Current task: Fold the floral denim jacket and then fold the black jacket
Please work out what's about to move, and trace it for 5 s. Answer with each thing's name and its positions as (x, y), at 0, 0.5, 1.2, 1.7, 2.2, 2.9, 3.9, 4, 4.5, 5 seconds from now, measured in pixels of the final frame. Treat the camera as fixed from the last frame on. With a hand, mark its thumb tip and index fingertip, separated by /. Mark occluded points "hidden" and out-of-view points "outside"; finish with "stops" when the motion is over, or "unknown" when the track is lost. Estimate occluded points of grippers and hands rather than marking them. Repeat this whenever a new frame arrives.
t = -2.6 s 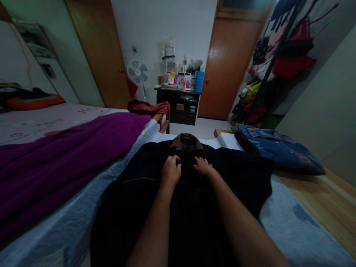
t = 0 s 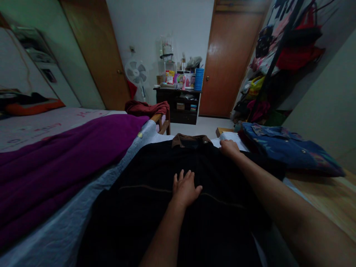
black jacket with brown collar: (190, 196) (191, 193) (191, 194) (190, 193) (191, 194) (196, 197) (191, 207) (190, 207) (189, 205) (193, 213)
left hand: (201, 187)/(194, 174) (199, 184)/(193, 173) (198, 184)/(194, 173) (198, 184)/(193, 173) (198, 184)/(194, 173) (193, 193)/(194, 181) (127, 187)/(126, 181) (123, 184)/(124, 181) (129, 189)/(130, 184) (129, 130)/(127, 121)
right hand: (220, 147)/(220, 146) (233, 140)/(232, 140) (195, 157)/(198, 149) (219, 148)/(220, 148) (216, 153)/(215, 147) (266, 187)/(263, 171) (235, 212)/(228, 191) (209, 224)/(206, 201) (200, 226)/(198, 208) (201, 226)/(199, 207)

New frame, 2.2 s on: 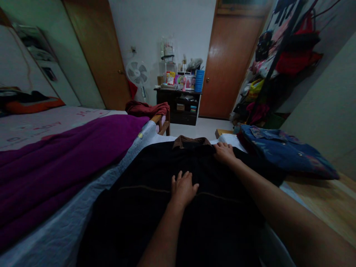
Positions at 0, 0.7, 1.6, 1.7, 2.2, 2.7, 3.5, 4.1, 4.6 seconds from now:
black jacket with brown collar: (189, 194) (194, 198) (189, 207) (188, 207) (187, 205) (191, 213) (186, 202) (191, 214) (195, 223)
left hand: (197, 185)/(192, 174) (192, 194)/(192, 182) (127, 187)/(125, 181) (123, 184)/(124, 181) (129, 189)/(130, 184) (130, 131)/(128, 123) (130, 204)/(137, 189) outside outside/(187, 258)
right hand: (215, 154)/(214, 149) (263, 189)/(260, 173) (232, 212)/(225, 192) (206, 224)/(204, 202) (198, 226)/(196, 208) (199, 226)/(197, 207) (199, 228)/(196, 209) outside outside/(258, 264)

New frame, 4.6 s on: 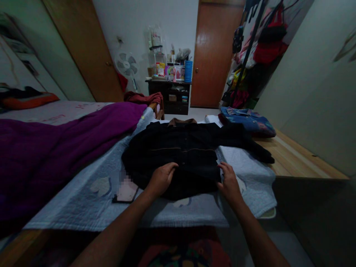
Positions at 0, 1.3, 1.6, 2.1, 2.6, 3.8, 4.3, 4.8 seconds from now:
left hand: (174, 171)/(180, 168) (172, 179)/(179, 177) (172, 178)/(177, 173) (139, 168)/(142, 158) (141, 150)/(144, 147) (145, 152)/(144, 142) (139, 119)/(136, 120) (126, 98)/(119, 85)
right hand: (218, 180)/(215, 168) (233, 190)/(227, 173) (191, 191)/(187, 172) (183, 175)/(179, 172) (195, 162)/(193, 160) (198, 169)/(188, 165) (199, 184)/(193, 185) (200, 186)/(193, 185)

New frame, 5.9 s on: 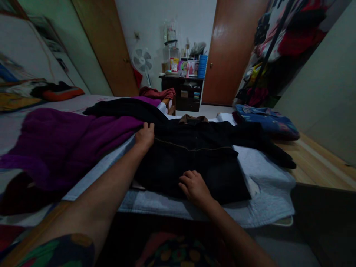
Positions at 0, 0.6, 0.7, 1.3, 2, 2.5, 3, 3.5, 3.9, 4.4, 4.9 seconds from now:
left hand: (151, 131)/(152, 127) (189, 194)/(190, 183) (189, 187)/(191, 183) (189, 180)/(194, 177) (186, 191)/(192, 187) (187, 188)/(190, 190) (185, 193)/(190, 192) (184, 200)/(189, 196) (183, 206)/(185, 206) (187, 199)/(187, 199) (183, 208)/(185, 208)
right hand: (180, 184)/(178, 181) (225, 189)/(216, 172) (233, 187)/(229, 172) (254, 192)/(249, 184) (264, 194)/(261, 181) (266, 197)/(257, 178) (214, 201)/(207, 187) (192, 187)/(189, 186) (193, 184)/(191, 183) (195, 179)/(191, 178) (189, 194)/(187, 198)

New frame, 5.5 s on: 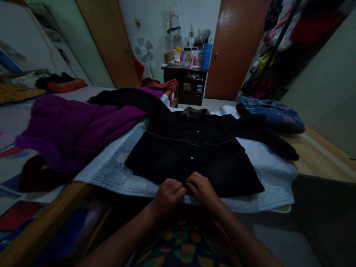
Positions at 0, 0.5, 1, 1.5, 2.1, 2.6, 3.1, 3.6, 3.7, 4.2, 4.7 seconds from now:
left hand: (183, 191)/(185, 191) (182, 188)/(188, 184) (181, 190)/(185, 188) (183, 191)/(185, 187) (189, 148)/(188, 141) (185, 146)/(185, 140) (180, 140)/(182, 140) (193, 151)/(194, 144) (193, 152)/(193, 144) (196, 154)/(196, 146) (197, 148)/(195, 145)
right hand: (188, 183)/(186, 186) (202, 174)/(197, 174) (246, 145)/(244, 149) (237, 150)/(237, 154) (231, 147)/(232, 145) (228, 145)/(230, 150) (226, 148)/(230, 150) (224, 149)/(232, 146) (228, 148)/(236, 144) (239, 149)/(241, 152) (238, 144)/(240, 144)

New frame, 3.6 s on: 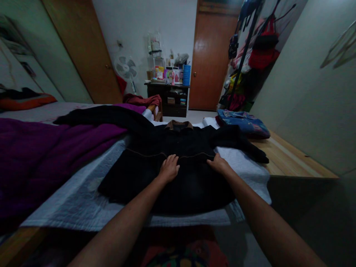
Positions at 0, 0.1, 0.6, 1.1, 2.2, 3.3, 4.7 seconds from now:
left hand: (178, 165)/(178, 157) (178, 166)/(178, 158) (181, 168)/(181, 159) (182, 161)/(180, 158) (182, 162)/(182, 155) (188, 162)/(185, 154) unknown
right hand: (207, 160)/(215, 156) (211, 158)/(218, 154) (221, 158)/(223, 161) (219, 153)/(221, 154) (222, 138)/(230, 134) (218, 150)/(223, 139) (227, 177)/(232, 173)

